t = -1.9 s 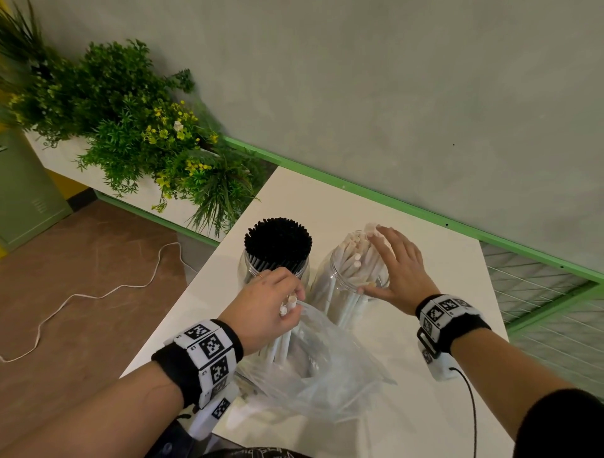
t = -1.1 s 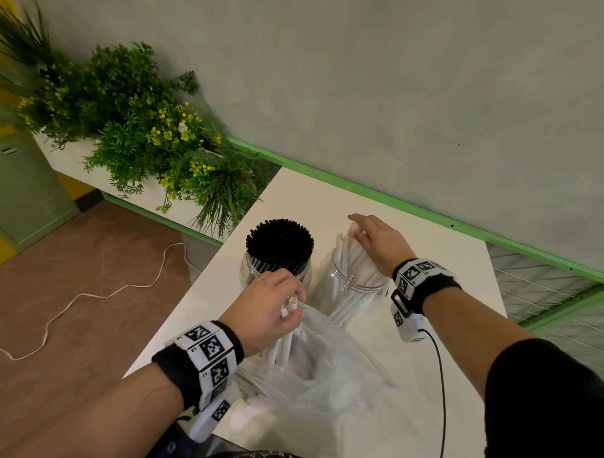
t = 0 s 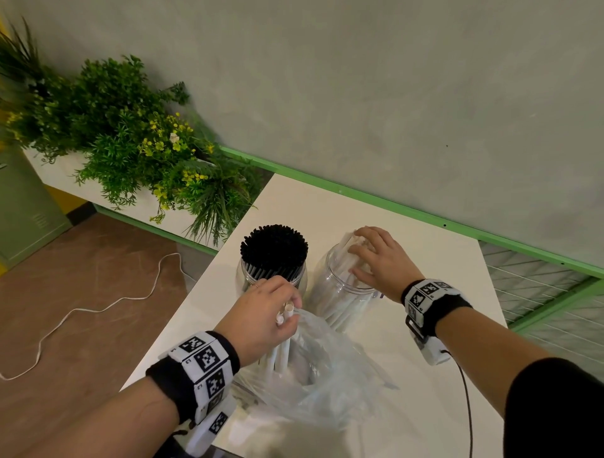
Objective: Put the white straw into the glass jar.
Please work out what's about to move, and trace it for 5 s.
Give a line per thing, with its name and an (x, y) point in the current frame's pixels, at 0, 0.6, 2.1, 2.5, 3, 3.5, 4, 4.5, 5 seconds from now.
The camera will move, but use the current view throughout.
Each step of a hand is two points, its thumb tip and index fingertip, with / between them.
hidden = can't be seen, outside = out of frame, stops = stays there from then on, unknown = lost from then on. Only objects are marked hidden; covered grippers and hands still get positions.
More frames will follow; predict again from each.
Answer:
bunch of white straws: (279, 340) (279, 340) (269, 332) (260, 339) (263, 338) (273, 341) (275, 338) stops
bunch of white straws: hidden hidden hidden (288, 336) (323, 326) (382, 237) (360, 253) (358, 272) hidden
left hand: (297, 317)/(299, 311) (296, 315)/(298, 309) (277, 324)/(280, 282) (279, 318)/(286, 298) (275, 308)/(285, 308) (286, 307)/(298, 311) (283, 305)/(296, 307) stops
right hand: (352, 270)/(352, 251) (350, 249)/(367, 240) (270, 330)/(281, 291) (273, 327)/(273, 311) (325, 285)/(326, 278) (396, 190)/(401, 178) (363, 222)/(369, 212) (365, 275)/(376, 246) (364, 246)/(370, 230)

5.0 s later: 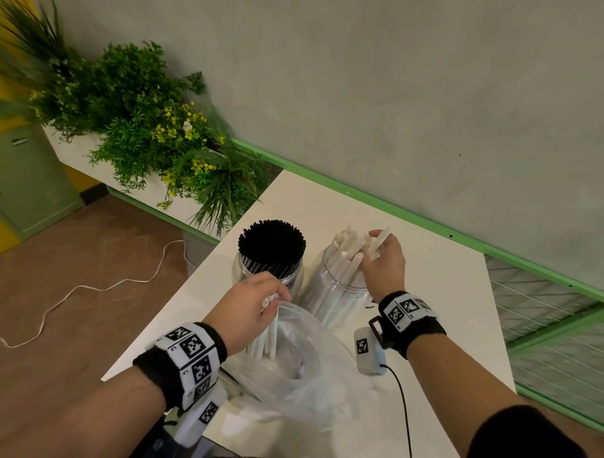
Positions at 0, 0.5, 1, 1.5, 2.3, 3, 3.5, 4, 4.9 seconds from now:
right hand: (362, 249)/(371, 234) (365, 259)/(360, 239) (332, 265)/(330, 217) (342, 231)/(349, 215) (325, 257)/(331, 258) (352, 256)/(349, 248) (358, 244)/(362, 236) (345, 250)/(341, 235) (332, 245)/(336, 215)

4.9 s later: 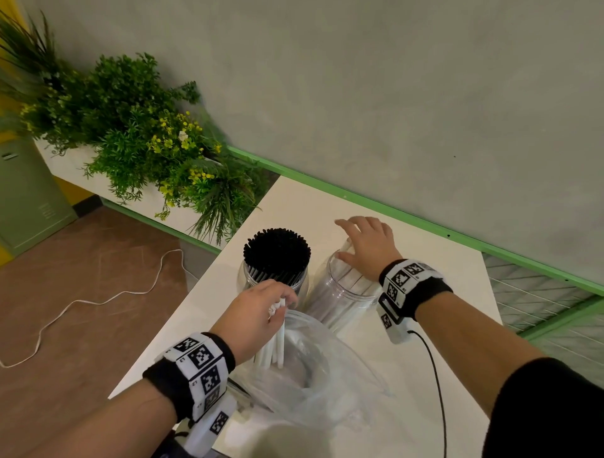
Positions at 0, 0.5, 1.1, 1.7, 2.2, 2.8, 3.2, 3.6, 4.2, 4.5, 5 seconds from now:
bunch of white straws: (273, 338) (264, 328) (251, 343) (259, 341) (257, 340) (251, 323) (282, 297) (423, 249) (383, 241) (366, 259) (366, 259)
bunch of white straws: hidden hidden (283, 341) (392, 235) (355, 268) hidden hidden hidden hidden hidden hidden
left hand: (284, 306)/(296, 300) (268, 336)/(273, 300) (267, 335)/(275, 319) (272, 330)/(277, 326) (271, 327)/(275, 323) (261, 306)/(265, 290) (281, 289)/(290, 255) (333, 300)/(348, 278) (340, 299)/(348, 281) (370, 279)/(331, 241) (384, 274)/(356, 245)
right hand: (337, 251)/(339, 221) (278, 343)/(296, 284) (266, 334)/(272, 332) (407, 200)/(410, 199) (356, 232)/(375, 222) (243, 346)/(254, 298) (259, 322)/(257, 316) (401, 235)/(400, 230) (357, 240)/(368, 237) (371, 276)/(398, 239) (353, 292)/(365, 255)

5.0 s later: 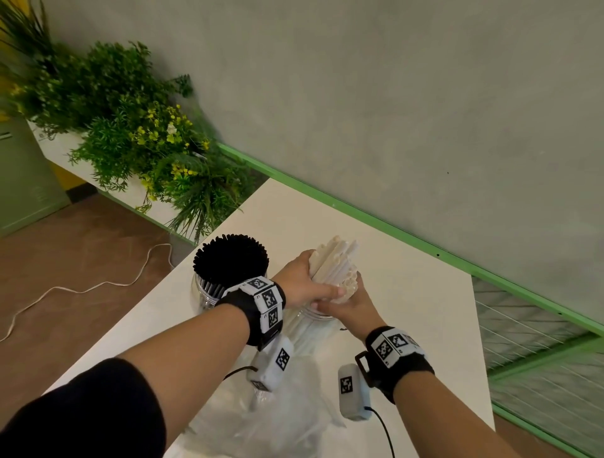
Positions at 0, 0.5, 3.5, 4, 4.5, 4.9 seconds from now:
clear plastic bag: (269, 411) (269, 411) (269, 411) (269, 411) (269, 411) (243, 396)
left hand: (344, 295)/(323, 259) (334, 277)/(319, 234) unknown
right hand: (311, 311)/(332, 270) (328, 287)/(357, 250) (292, 259)/(292, 240) (299, 260)/(308, 245) (309, 394)/(331, 390) (333, 414)/(331, 416)

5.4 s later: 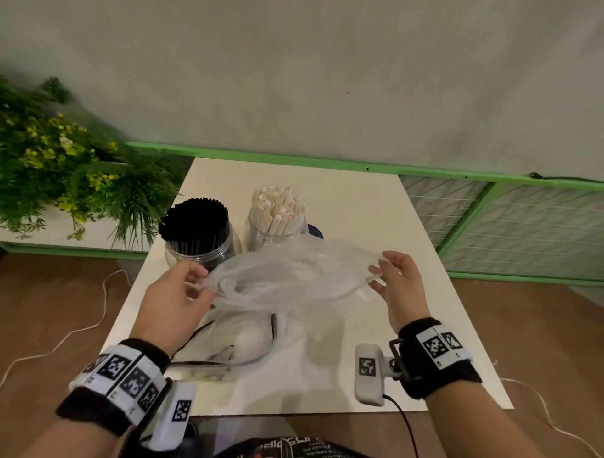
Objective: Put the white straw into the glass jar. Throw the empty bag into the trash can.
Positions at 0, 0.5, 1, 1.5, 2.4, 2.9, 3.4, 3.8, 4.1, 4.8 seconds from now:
clear plastic bag: (293, 276) (316, 277) (362, 280) (386, 277) (348, 230) (332, 241) (326, 256) (307, 247) (319, 263) (327, 275)
left hand: (209, 289)/(208, 280) (316, 260)/(308, 259) (331, 297)/(305, 260) (279, 259)/(279, 265) (283, 222)/(290, 229) (256, 240)/(268, 239) (248, 254)/(259, 252) (210, 232)/(226, 230) (282, 313)/(277, 308) (256, 303)/(239, 258)
right hand: (383, 261)/(382, 255) (314, 298)/(312, 241) (366, 240)/(381, 237) (429, 207)/(443, 210) (387, 268)/(388, 271) (372, 293)/(379, 294) (378, 297)/(366, 304) (381, 287)/(375, 292) (388, 281)/(379, 287) (371, 275)/(394, 232)

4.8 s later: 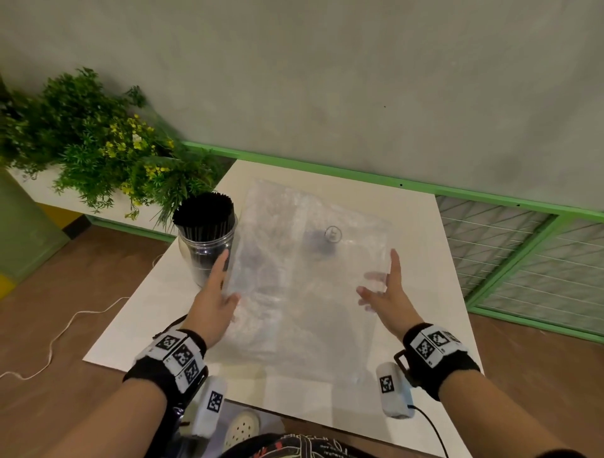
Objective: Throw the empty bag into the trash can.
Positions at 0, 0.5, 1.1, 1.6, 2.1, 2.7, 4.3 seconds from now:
clear plastic bag: (307, 279) (314, 281) (320, 247) (331, 270) (324, 282) (260, 275) hidden
left hand: (239, 293)/(229, 249) (247, 280)/(253, 259) (274, 237)/(271, 241) (313, 239)/(337, 244) (335, 286)/(330, 247) (250, 243)/(251, 234) unknown
right hand: (359, 288)/(393, 249) (368, 301)/(372, 253) (370, 261)/(383, 263) (313, 292)/(363, 217) (317, 299)/(322, 287) (259, 292)/(279, 280) unknown

